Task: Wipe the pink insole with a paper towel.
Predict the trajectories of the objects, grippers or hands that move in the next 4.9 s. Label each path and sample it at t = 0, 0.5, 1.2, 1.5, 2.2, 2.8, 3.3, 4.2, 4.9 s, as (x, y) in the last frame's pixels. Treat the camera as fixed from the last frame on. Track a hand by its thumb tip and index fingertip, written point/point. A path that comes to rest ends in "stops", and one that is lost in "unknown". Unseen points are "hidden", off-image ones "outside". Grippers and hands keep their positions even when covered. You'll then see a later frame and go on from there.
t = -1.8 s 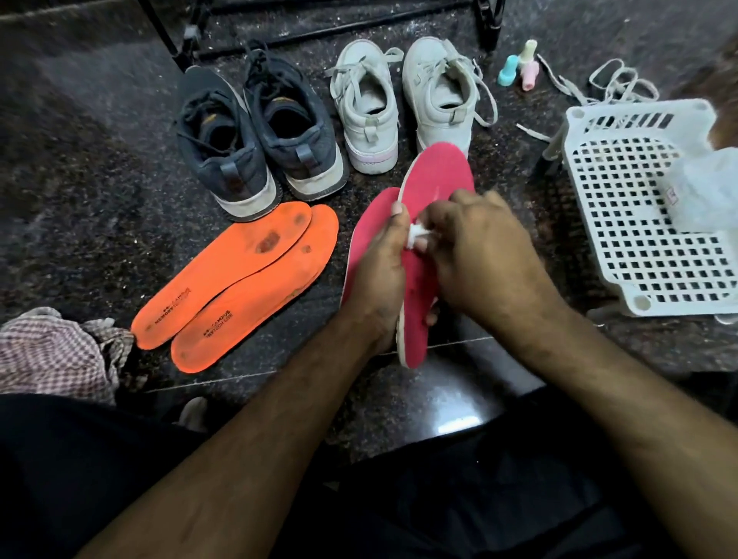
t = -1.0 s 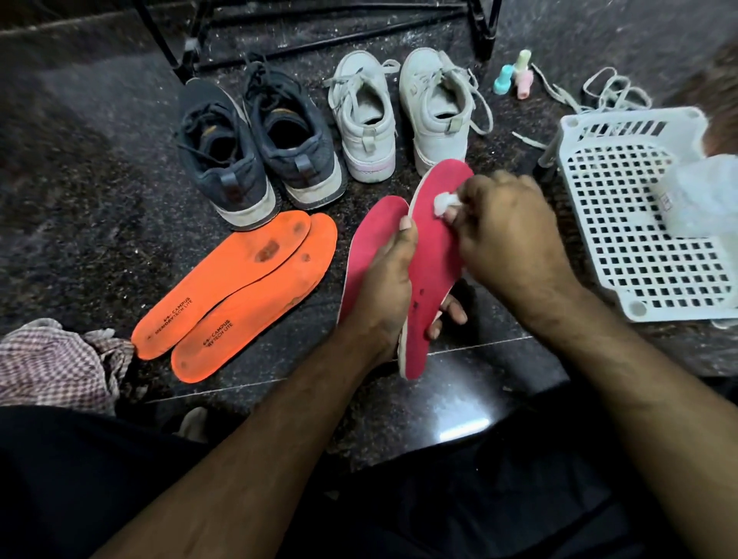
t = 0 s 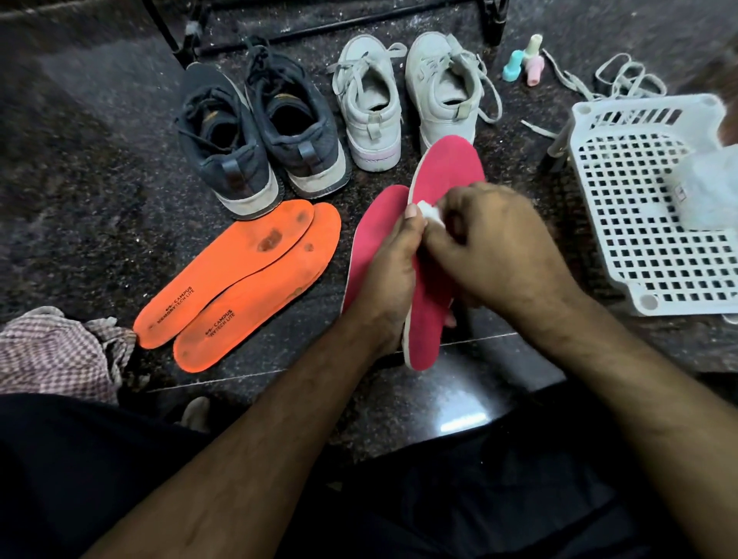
pink insole: (428, 260) (426, 259) (445, 261) (435, 251) (424, 296) (421, 293) (418, 305) (428, 302) (412, 308)
white paper towel: (430, 213) (427, 216) (472, 177) (454, 189) (430, 223) (414, 225) (411, 244) (425, 213) (406, 257)
left hand: (419, 211)/(453, 227) (417, 211)/(453, 230) (430, 213)/(465, 246) (415, 211)/(450, 239) (400, 196)/(475, 230) (397, 195)/(466, 227) (404, 198)/(471, 242) (414, 202)/(479, 240) (389, 192)/(456, 226)
right hand: (422, 215)/(442, 222) (422, 219)/(440, 220) (471, 176)/(488, 179) (453, 192)/(470, 195) (427, 225)/(438, 217) (415, 231)/(424, 221) (409, 249)/(421, 249) (421, 220)/(434, 220) (400, 258)/(412, 250)

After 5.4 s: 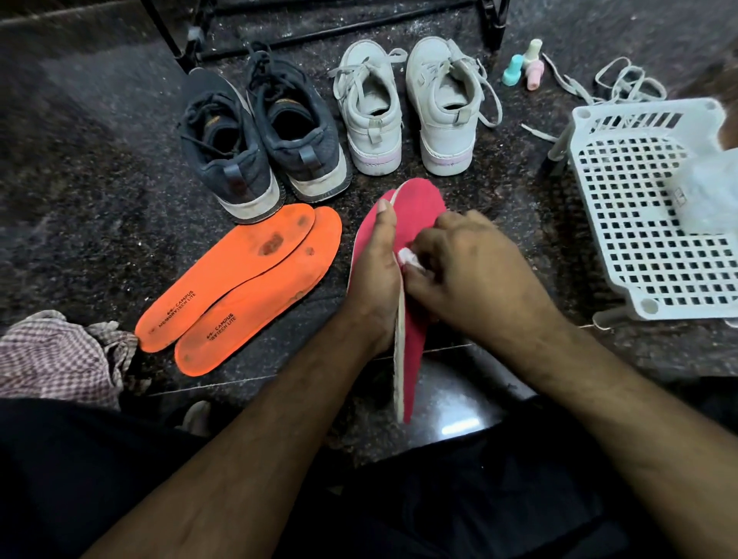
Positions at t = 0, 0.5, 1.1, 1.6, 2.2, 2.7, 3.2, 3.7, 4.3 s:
pink insole: (414, 311) (416, 306) (430, 303) (429, 300) (429, 299) (429, 299) (427, 297) (431, 303) (416, 314)
white paper towel: (409, 258) (410, 247) (435, 214) (439, 219) (459, 203) (463, 209) (466, 194) (453, 195) (413, 257)
left hand: (390, 198)/(460, 239) (396, 193)/(460, 241) (411, 209)/(480, 249) (407, 206)/(475, 247) (403, 206)/(472, 242) (402, 206)/(469, 233) (404, 207)/(471, 244) (410, 211)/(479, 248) (406, 200)/(469, 250)
right hand: (401, 263)/(415, 256) (410, 249)/(423, 242) (433, 223)/(447, 216) (436, 223)/(449, 216) (452, 203)/(469, 201) (456, 220)/(475, 218) (467, 202)/(485, 197) (455, 202)/(472, 203) (409, 263)/(426, 268)

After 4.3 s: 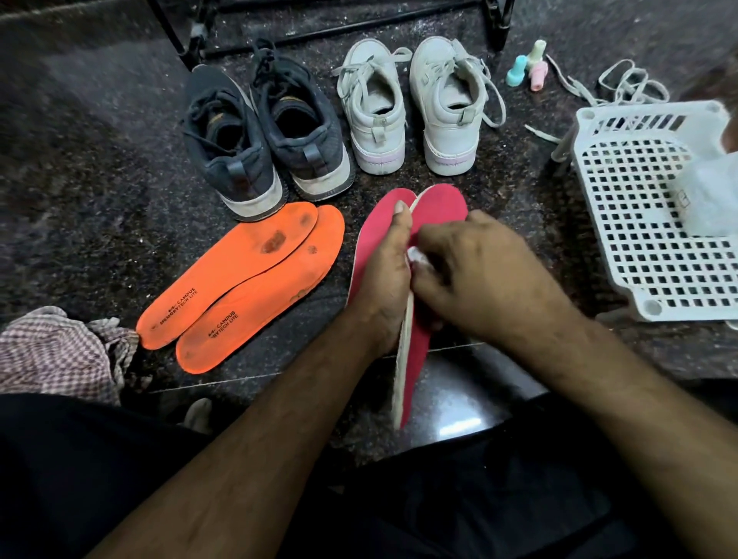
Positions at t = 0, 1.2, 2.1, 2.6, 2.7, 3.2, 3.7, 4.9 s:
pink insole: (420, 313) (427, 298) (426, 289) (434, 279) (424, 279) (437, 278) (425, 281) (428, 251)
white paper towel: (417, 256) (441, 234) (437, 235) (467, 206) (436, 230) (445, 220) (424, 243) (447, 213)
left hand: (411, 199)/(473, 250) (412, 204)/(479, 241) (426, 222)/(470, 247) (424, 219)/(467, 236) (424, 217)/(456, 227) (461, 220)/(475, 223) (412, 200)/(470, 235) (405, 200)/(453, 228)
right hand: (413, 262)/(429, 267) (438, 240)/(450, 236) (436, 236)/(457, 248) (466, 206)/(479, 212) (436, 230)/(453, 245) (449, 225)/(464, 234) (424, 247)/(436, 256) (449, 215)/(461, 222)

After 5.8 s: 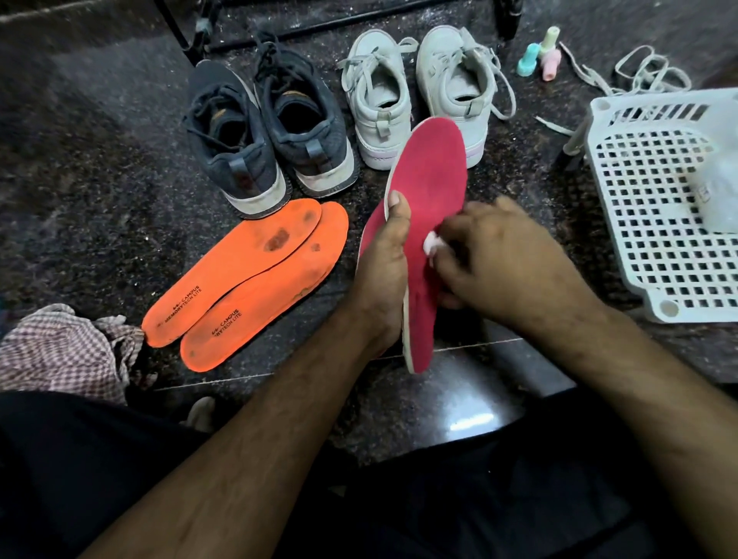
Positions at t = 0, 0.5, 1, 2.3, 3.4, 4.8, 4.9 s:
pink insole: (420, 244) (427, 226) (435, 207) (417, 208) (406, 211) (458, 268) (452, 282)
white paper towel: (434, 243) (428, 256) (422, 254) (403, 285) (409, 304) (476, 196) (457, 212)
right hand: (437, 245)/(452, 253) (422, 259)/(432, 264) (422, 260)/(437, 266) (406, 293)/(417, 299) (403, 306)/(425, 319) (467, 195)/(488, 208) (451, 216)/(467, 224)

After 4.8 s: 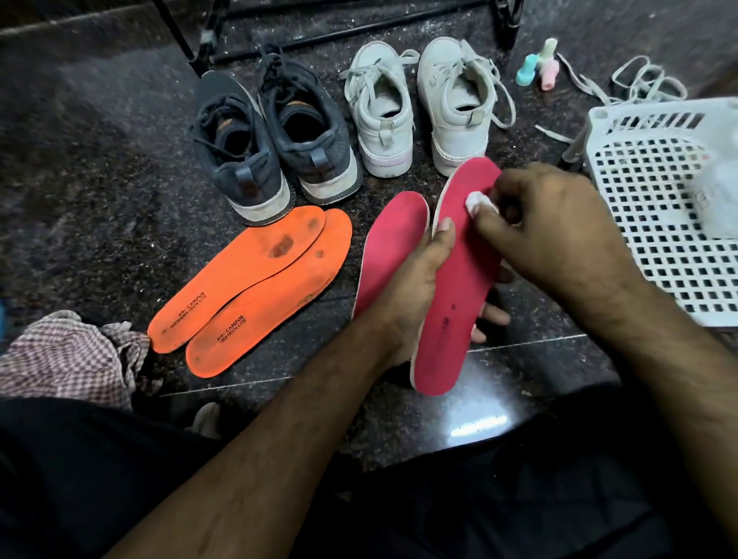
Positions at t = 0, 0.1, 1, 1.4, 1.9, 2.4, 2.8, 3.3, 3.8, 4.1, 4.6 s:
pink insole: (461, 274) (455, 288) (432, 298) (423, 283) (434, 312) (437, 319) (443, 303) (466, 309) (472, 276) (475, 281) (469, 290)
white paper towel: (479, 204) (460, 220) (423, 311) (411, 305) (422, 287) (429, 296) (484, 257) (494, 254) (495, 235) (497, 238) (459, 239)
left hand: (452, 222)/(495, 245) (438, 216)/(493, 246) (404, 206)/(469, 255) (384, 204)/(453, 246) (413, 209)/(469, 246) (412, 214)/(471, 255) (421, 224)/(435, 243) (462, 280)/(449, 250) (480, 285)/(454, 236) (471, 289)/(459, 236) (448, 227)/(436, 226)
right hand: (470, 202)/(490, 215) (454, 223)/(470, 231) (427, 282)/(423, 265) (408, 305)/(409, 285) (417, 291)/(417, 276) (423, 294)/(420, 275) (493, 244)/(476, 238) (466, 276)/(479, 250) (479, 248)/(486, 230) (483, 249)/(504, 222) (436, 250)/(438, 228)

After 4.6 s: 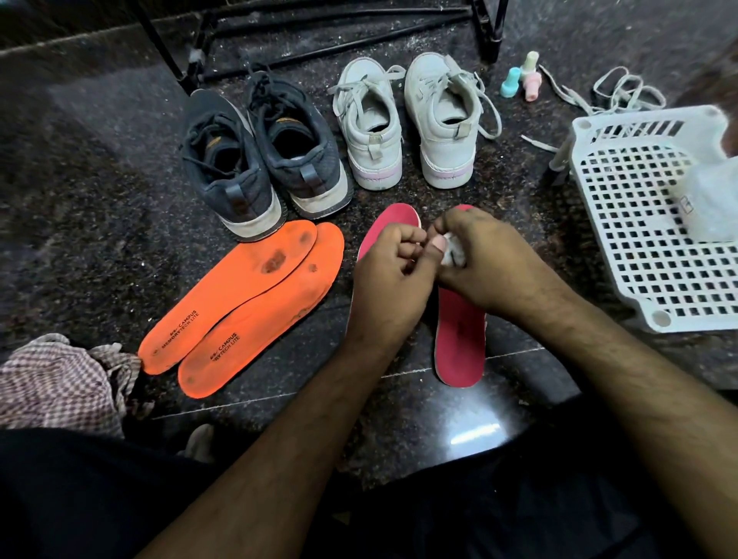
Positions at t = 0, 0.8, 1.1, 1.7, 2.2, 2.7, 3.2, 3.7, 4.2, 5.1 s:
white paper towel: (451, 250) (444, 242) (487, 250) (487, 229) (480, 213) (470, 224) (469, 229) (455, 226) (444, 231) (448, 241)
left hand: (439, 239)/(427, 238) (436, 242)/(436, 234) (474, 251)/(488, 235) (465, 225)/(477, 214) (457, 212)/(457, 193) (462, 222)/(452, 194) (465, 220)/(462, 181) (445, 199)/(448, 196) (436, 192)/(442, 188) (428, 190)/(430, 191)
right hand: (429, 262)/(429, 239) (453, 242)/(451, 220) (509, 234)/(498, 216) (549, 223)/(510, 216) (496, 231)/(490, 220) (492, 225)/(486, 204) (480, 252)/(468, 229) (477, 211)/(468, 219) (452, 284)/(444, 266) (444, 231)/(453, 242)

